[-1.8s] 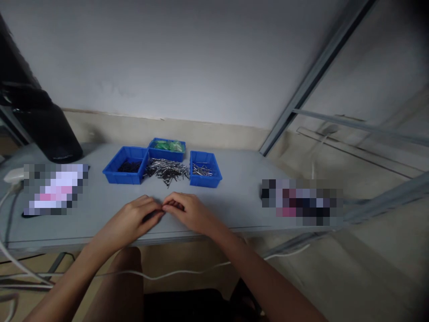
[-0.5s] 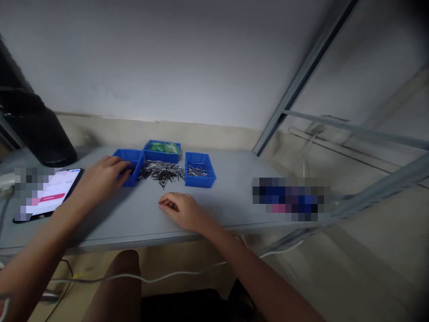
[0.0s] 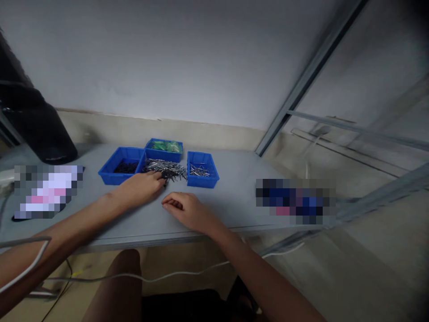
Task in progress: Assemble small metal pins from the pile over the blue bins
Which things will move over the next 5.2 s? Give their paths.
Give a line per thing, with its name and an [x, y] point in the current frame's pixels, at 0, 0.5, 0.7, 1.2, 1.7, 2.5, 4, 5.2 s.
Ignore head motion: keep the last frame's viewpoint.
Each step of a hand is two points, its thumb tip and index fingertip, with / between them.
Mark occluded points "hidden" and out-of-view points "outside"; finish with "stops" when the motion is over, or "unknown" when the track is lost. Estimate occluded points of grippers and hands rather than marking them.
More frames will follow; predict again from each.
left hand: [159, 187]/[158, 190] [161, 186]/[159, 190] [160, 184]/[159, 186] [165, 178]/[164, 181] [170, 190]/[169, 193] [171, 191]/[170, 193] [175, 191]/[175, 190] [172, 188]/[176, 186]
right hand: [165, 206]/[161, 208] [166, 208]/[162, 210] [168, 203]/[164, 205] [163, 204]/[162, 193] [179, 189]/[177, 188] stops

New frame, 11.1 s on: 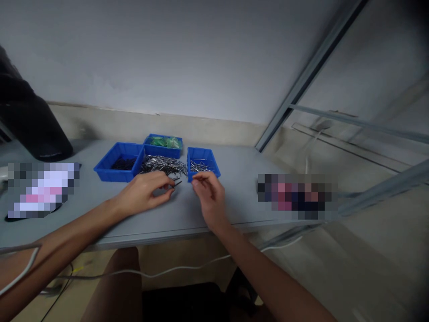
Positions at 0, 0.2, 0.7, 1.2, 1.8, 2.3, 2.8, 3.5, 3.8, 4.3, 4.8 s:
left hand: [172, 191]/[174, 189] [172, 191]/[174, 188] [172, 190]/[175, 189] [172, 187]/[176, 183] [171, 187]/[175, 185] [174, 193]/[177, 191] [174, 194]/[177, 191] [132, 156]/[129, 155] [163, 177]/[164, 175] [181, 176]/[185, 174] [167, 184]/[168, 185]
right hand: [193, 182]/[192, 181] [210, 195]/[209, 188] [184, 187]/[181, 182] [181, 188]/[181, 189] [178, 190]/[177, 192] [176, 190]/[175, 194] [177, 193]/[177, 183] [182, 186]/[181, 174] [181, 188]/[179, 178] [182, 187]/[180, 181] [184, 185]/[180, 180]

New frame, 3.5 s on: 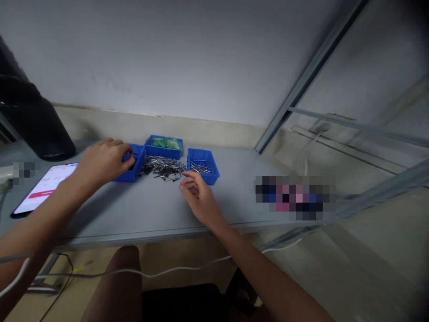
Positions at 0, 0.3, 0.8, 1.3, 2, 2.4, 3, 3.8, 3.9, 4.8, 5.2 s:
left hand: [134, 156]/[131, 155] [164, 177]/[164, 175] [181, 176]/[184, 174] [167, 184]/[168, 186] [165, 180]/[169, 181] [173, 180]/[173, 182] [175, 181]/[175, 183] [178, 175]/[177, 178] [178, 175]/[178, 177] [178, 175]/[177, 176] [179, 181]/[183, 181]
right hand: [181, 186]/[181, 175] [181, 188]/[178, 178] [181, 187]/[180, 181] [184, 186]/[180, 180] [185, 184]/[182, 180] [187, 180]/[185, 176] [188, 181]/[187, 175] [191, 178]/[186, 179] [188, 181]/[183, 183] [186, 182]/[182, 178] [187, 180]/[185, 181]

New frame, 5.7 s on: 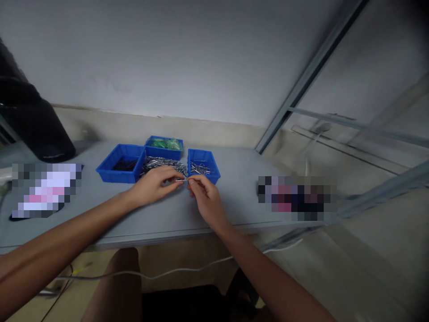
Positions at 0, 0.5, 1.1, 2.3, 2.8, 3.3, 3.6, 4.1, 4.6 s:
small silver metal pin: [185, 180] [186, 177] [187, 178] [184, 182] [184, 177] [185, 179] [176, 188] [167, 198] [164, 197]
left hand: [181, 182]/[184, 180] [181, 179]/[185, 177] [182, 180]/[185, 178] [181, 185]/[182, 184] [180, 180]/[181, 180] [180, 183]/[183, 183] [172, 191]/[175, 191] [162, 202]/[164, 201] [158, 197]/[160, 197]
right hand: [191, 180]/[186, 182] [192, 178]/[187, 181] [195, 178]/[188, 181] [189, 181]/[186, 183] [188, 183]/[186, 179] [189, 181]/[187, 181] [181, 188]/[178, 189] [174, 198]/[171, 203] [172, 201]/[169, 206]

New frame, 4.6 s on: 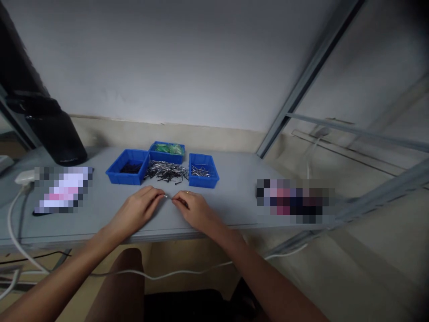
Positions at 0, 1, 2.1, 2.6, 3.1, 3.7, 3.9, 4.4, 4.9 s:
left hand: [161, 197]/[163, 197] [177, 183]/[174, 184] [175, 193]/[176, 193] [176, 195]/[177, 194] [177, 194]/[178, 193] [179, 200]/[184, 199] [179, 198]/[184, 198] [179, 199]/[180, 198] [179, 202]/[180, 201]
right hand: [174, 201]/[171, 206] [185, 195]/[181, 195] [184, 196]/[182, 198] [185, 196]/[183, 197] [186, 194]/[183, 196] [187, 197]/[182, 198] [185, 198]/[182, 199] [182, 198]/[184, 202] [182, 200]/[183, 203]

